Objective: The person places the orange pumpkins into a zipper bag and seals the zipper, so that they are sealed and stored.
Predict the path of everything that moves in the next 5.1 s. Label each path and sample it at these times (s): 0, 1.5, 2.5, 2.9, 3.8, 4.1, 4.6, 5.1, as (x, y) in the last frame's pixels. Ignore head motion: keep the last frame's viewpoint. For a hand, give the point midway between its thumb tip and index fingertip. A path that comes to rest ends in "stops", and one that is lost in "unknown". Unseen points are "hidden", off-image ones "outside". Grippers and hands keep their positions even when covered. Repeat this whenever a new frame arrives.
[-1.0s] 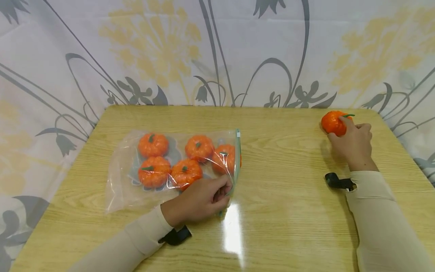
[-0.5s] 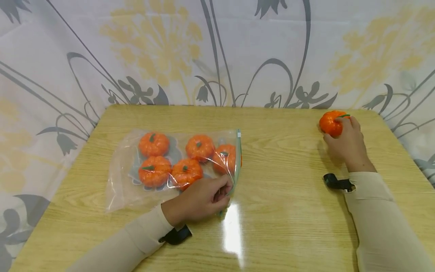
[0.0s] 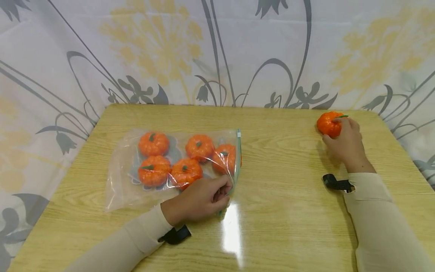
small orange pumpkin: (330, 124) (316, 129) (293, 137) (283, 141) (260, 156) (256, 159) (252, 163) (248, 165)
right hand: (331, 127) (317, 130) (295, 141) (285, 145) (264, 161) (261, 166) (255, 168) (250, 169)

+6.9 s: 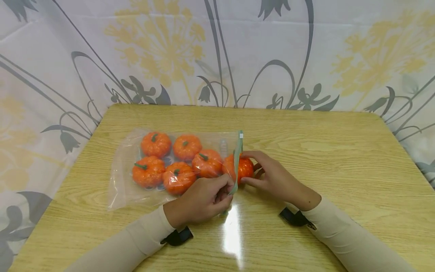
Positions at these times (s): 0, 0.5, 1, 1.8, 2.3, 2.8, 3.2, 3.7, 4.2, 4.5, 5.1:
small orange pumpkin: (238, 168) (235, 167) (232, 166) (228, 169) (231, 164) (228, 174) (224, 172) (215, 161) (216, 164) stops
clear plastic zipper bag: (177, 167) (178, 168) (177, 169) (175, 172) (177, 169) (176, 169) (175, 170) stops
left hand: (232, 194) (232, 195) (233, 197) (227, 201) (223, 198) (224, 200) (225, 200) (224, 198) (224, 174) (216, 137) (225, 131)
right hand: (242, 169) (243, 167) (245, 166) (234, 167) (237, 163) (235, 172) (232, 170) (226, 162) (236, 157) (234, 163) (240, 150)

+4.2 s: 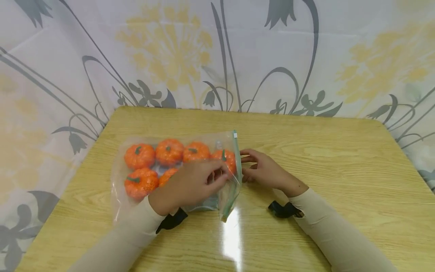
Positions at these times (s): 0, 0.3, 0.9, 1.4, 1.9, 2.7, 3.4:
left hand: (229, 177) (221, 140) (229, 135) (236, 139) (238, 139) (237, 132) (235, 127)
right hand: (240, 161) (238, 166) (244, 153) (238, 143) (240, 146) (240, 161) (240, 170)

